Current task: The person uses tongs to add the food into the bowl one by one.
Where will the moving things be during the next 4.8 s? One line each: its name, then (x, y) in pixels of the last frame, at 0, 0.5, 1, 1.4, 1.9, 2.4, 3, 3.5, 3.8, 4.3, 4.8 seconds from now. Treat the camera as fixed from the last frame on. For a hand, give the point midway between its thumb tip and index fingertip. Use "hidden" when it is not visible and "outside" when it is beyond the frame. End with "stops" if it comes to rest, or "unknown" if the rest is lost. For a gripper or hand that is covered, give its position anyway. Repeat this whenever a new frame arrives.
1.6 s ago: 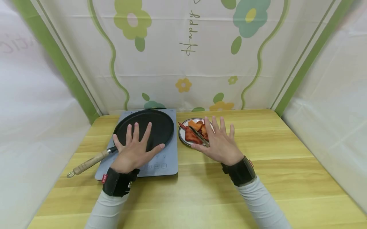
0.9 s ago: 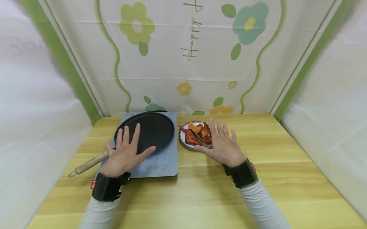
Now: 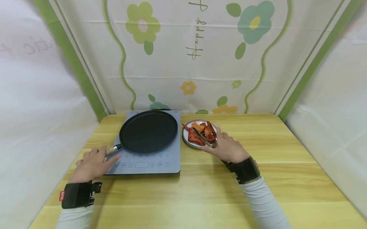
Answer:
metal tongs with black grips: (205, 139) (210, 142) (210, 141) (210, 140) (211, 135) (210, 124) (210, 128) (211, 130) (209, 131) stops
right hand: (210, 138) (211, 147) (217, 151) (217, 151) (216, 147) (215, 131) (218, 136) (219, 140) (217, 142) stops

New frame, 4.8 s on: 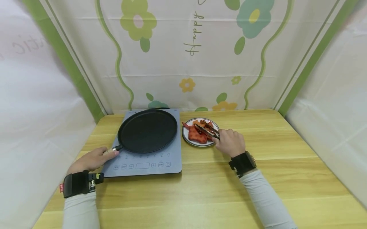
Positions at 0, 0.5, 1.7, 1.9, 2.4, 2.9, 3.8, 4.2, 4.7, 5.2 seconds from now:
metal tongs with black grips: (209, 131) (210, 130) (210, 128) (210, 127) (208, 126) (207, 126) (203, 125) (200, 125) (195, 125) (188, 128)
orange rib-shaped food piece: (197, 124) (197, 124) (198, 122) (197, 122) (196, 120) (194, 119) (190, 118) (185, 117) (179, 117) (171, 120)
right hand: (217, 139) (217, 139) (216, 137) (216, 137) (215, 134) (214, 134) (210, 133) (208, 133) (203, 133) (197, 138)

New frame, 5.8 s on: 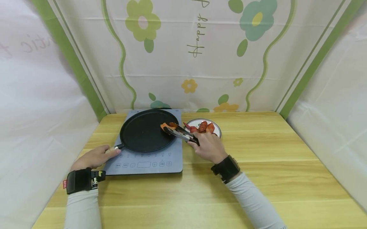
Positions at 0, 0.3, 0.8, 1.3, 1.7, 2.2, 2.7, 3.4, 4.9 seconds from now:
metal tongs with black grips: (182, 133) (181, 134) (181, 135) (181, 134) (182, 134) (184, 133) (186, 131) (192, 126) (203, 121)
right hand: (191, 141) (190, 143) (190, 143) (190, 144) (190, 143) (190, 140) (193, 137) (198, 134) (209, 128)

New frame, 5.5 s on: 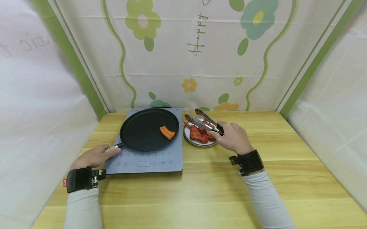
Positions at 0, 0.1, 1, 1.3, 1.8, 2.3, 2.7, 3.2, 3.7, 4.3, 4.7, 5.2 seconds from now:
metal tongs with black grips: (206, 123) (206, 124) (207, 134) (207, 135) (208, 136) (212, 139) (216, 142) (213, 141) stops
right hand: (212, 132) (213, 134) (214, 139) (214, 140) (216, 141) (220, 145) (223, 147) stops

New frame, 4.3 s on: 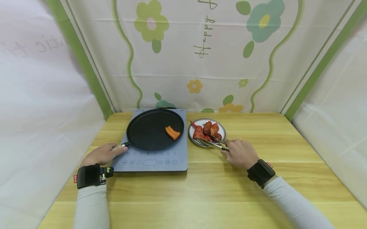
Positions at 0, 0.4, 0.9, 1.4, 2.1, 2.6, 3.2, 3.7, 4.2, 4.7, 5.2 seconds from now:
metal tongs with black grips: (215, 142) (215, 142) (216, 141) (216, 138) (217, 137) (217, 135) (212, 132) (208, 129) (204, 129) (196, 127) (189, 131)
red chicken wing: (200, 134) (201, 133) (200, 132) (201, 129) (201, 127) (201, 126) (197, 122) (192, 119) (187, 118) (179, 117) (172, 122)
right hand: (226, 151) (225, 150) (227, 151) (228, 149) (228, 147) (228, 146) (225, 142) (220, 139) (215, 138) (206, 135) (200, 139)

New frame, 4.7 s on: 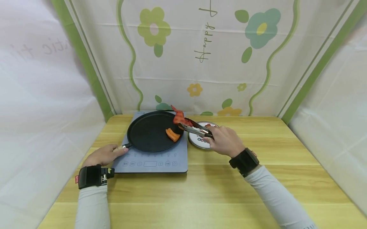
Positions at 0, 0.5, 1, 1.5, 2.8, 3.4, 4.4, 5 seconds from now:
metal tongs with black grips: (197, 129) (190, 132) (185, 135) (181, 138) (173, 140) (175, 140) (185, 139) (193, 140)
red chicken wing: (180, 119) (173, 123) (167, 128) (163, 132) (158, 136) stops
right hand: (206, 136) (200, 140) (197, 143) (192, 145) (185, 147) (183, 144) (194, 147) (202, 147)

